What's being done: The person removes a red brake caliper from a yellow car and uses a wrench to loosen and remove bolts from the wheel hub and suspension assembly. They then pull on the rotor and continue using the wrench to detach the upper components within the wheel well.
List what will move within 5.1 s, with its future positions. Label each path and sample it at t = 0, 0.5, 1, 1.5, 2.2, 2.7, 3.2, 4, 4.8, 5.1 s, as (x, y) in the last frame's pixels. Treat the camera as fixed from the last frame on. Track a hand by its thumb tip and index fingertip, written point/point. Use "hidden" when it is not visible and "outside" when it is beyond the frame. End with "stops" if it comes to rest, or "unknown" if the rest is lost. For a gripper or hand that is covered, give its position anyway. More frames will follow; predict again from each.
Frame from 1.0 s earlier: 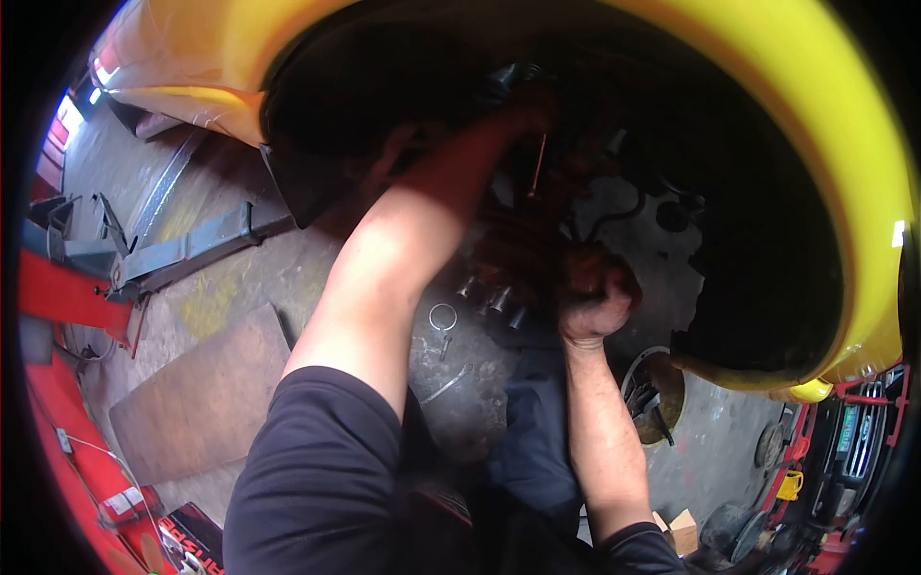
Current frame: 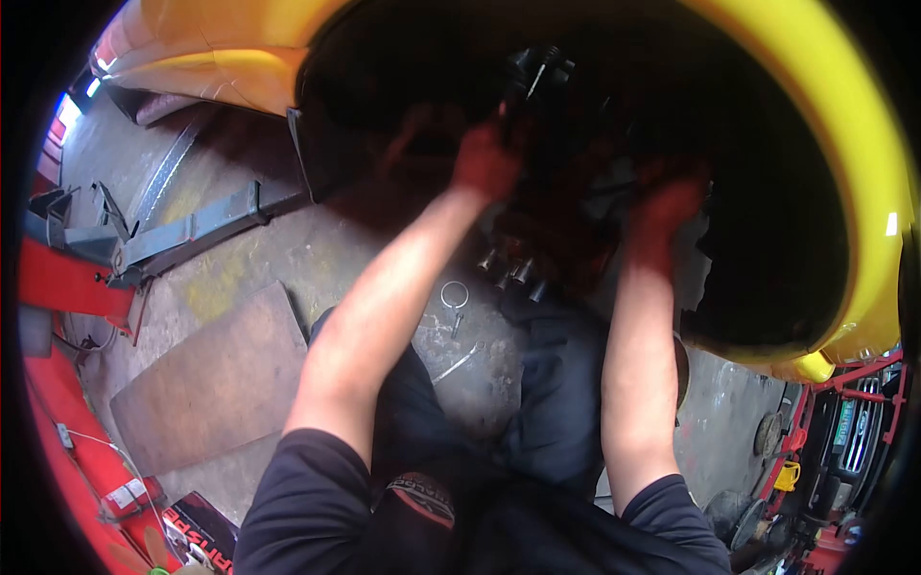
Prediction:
slim silver wrench: (502, 122) (557, 144) (559, 144) (576, 86) (522, 88) (556, 143) (572, 98) hidden hidden hidden
dark-handled ratchet wrench: (622, 188) (600, 257) (595, 252) (616, 215) (617, 223) (594, 250) (597, 248) (611, 218) (611, 181) (622, 210)
left hand: (527, 129)/(521, 110) (569, 103)/(570, 102) (574, 105)/(574, 103) (582, 122)/(578, 118) (537, 108)/(548, 81) (573, 100)/(572, 99) (597, 103)/(591, 97) (561, 93)/(564, 82) (545, 144)/(552, 140) (566, 104)/(566, 100)
right hand: (693, 160)/(675, 163) (633, 229)/(604, 244) (625, 227)/(607, 240) (669, 172)/(644, 172) (666, 186)/(641, 201) (621, 226)/(600, 239) (633, 229)/(603, 233) (653, 187)/(623, 202) (679, 144)/(656, 151) (677, 176)/(652, 186)

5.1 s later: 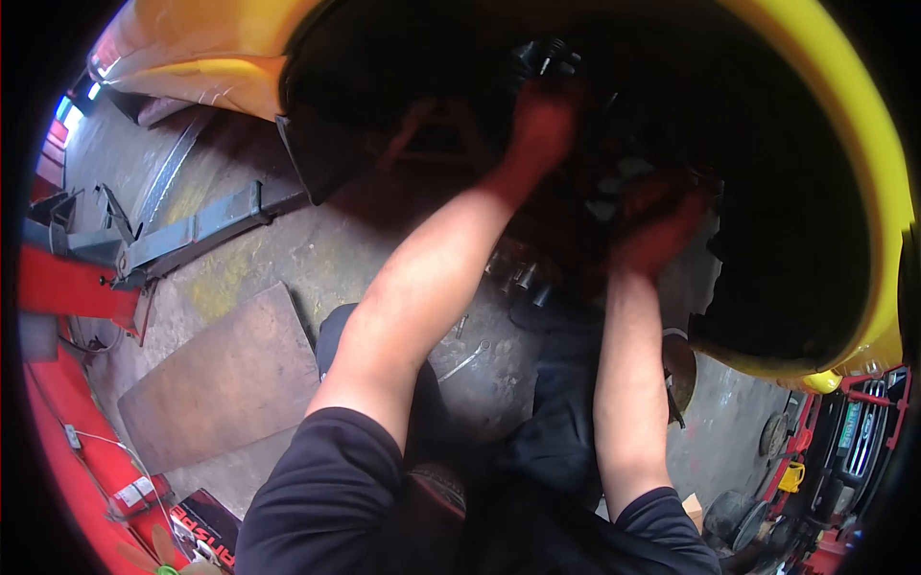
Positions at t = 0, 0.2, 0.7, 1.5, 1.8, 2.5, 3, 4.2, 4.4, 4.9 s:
dark-handled ratchet wrench: (630, 218) (608, 254) (626, 192) (622, 181) (604, 242) (616, 180) (623, 188) (633, 172) stops
left hand: (571, 101)/(571, 97) (585, 86)/(587, 83) (556, 128)/(555, 117) (552, 150)/(557, 137) (585, 92)/(587, 87) (558, 93)/(554, 92) (596, 67)/(590, 66) (599, 76)/(598, 77) (603, 82)/(602, 78) (608, 85)/(611, 82)
right hand: (691, 183)/(664, 194) (647, 224)/(620, 234) (688, 158)/(671, 169) (665, 130)/(665, 128) (638, 212)/(614, 204) (671, 135)/(651, 136) (690, 160)/(661, 161) (696, 126)/(683, 143) (692, 128)/(678, 137) (700, 128)/(687, 124)

